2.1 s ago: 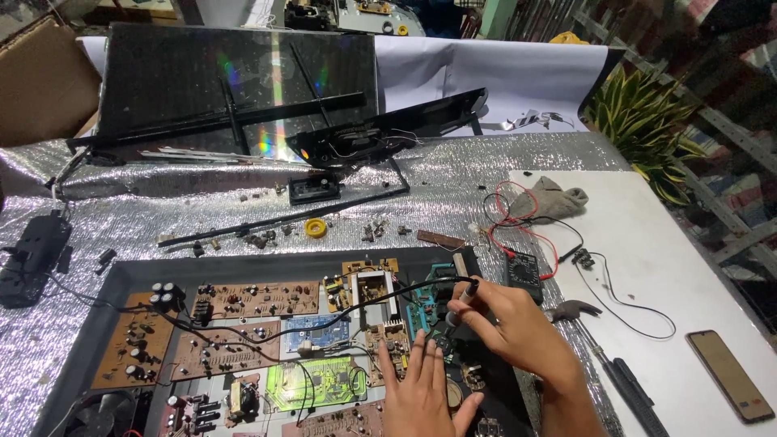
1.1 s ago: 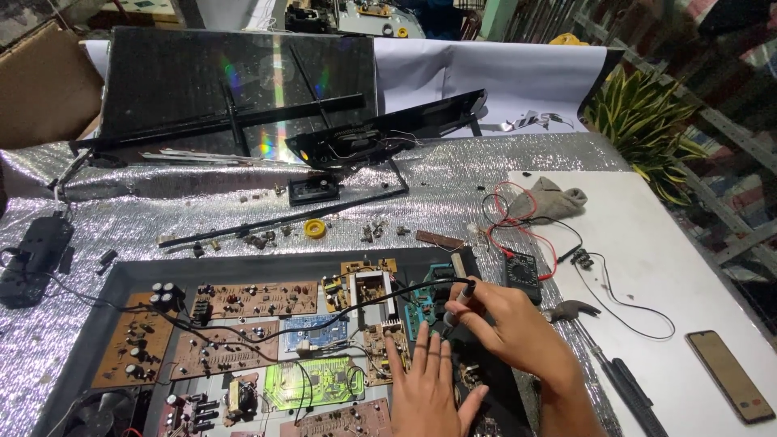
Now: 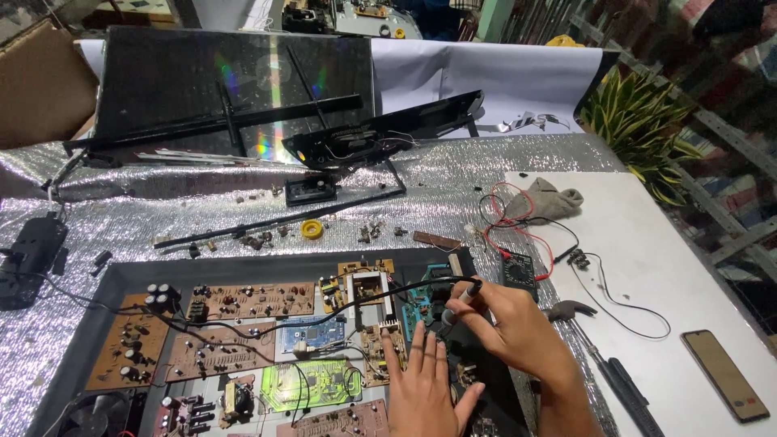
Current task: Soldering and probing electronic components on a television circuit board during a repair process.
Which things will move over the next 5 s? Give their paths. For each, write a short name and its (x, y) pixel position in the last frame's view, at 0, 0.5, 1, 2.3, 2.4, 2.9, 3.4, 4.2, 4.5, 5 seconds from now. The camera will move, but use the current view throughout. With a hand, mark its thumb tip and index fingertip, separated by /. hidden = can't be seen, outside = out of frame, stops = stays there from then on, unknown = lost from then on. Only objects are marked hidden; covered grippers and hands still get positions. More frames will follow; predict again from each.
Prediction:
grey corded soldering iron: (463, 301) (468, 313) (465, 316) stops
left hand: (490, 388)/(443, 343) (488, 412)/(443, 346) outside/(420, 408) outside/(419, 402) outside/(418, 396) (453, 392)/(426, 334) (450, 376)/(439, 331) (447, 374)/(432, 337) stops
right hand: (453, 311)/(455, 303) (462, 320)/(464, 310) (458, 325)/(459, 315) (452, 331)/(453, 322) stops

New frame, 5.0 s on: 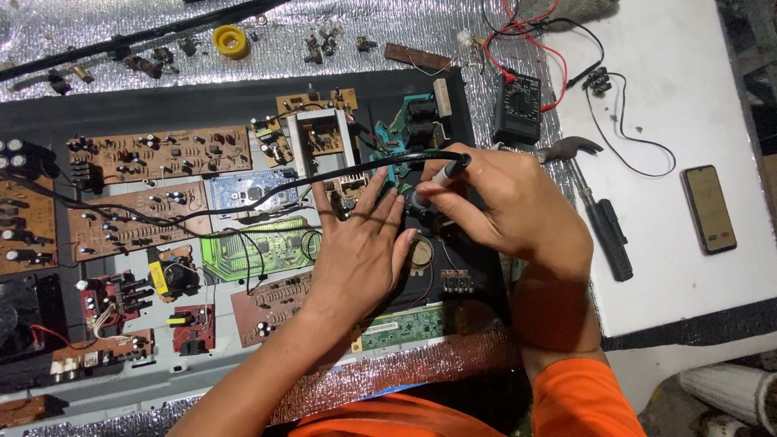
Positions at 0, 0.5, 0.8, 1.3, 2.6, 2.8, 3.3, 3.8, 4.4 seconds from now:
left hand: (416, 236)/(400, 197) (416, 236)/(400, 200) (417, 236)/(401, 201) (419, 237)/(401, 202) (419, 234)/(403, 199) (418, 236)/(403, 199) (390, 272)/(375, 213) (322, 294)/(323, 272) (254, 378)/(261, 357)

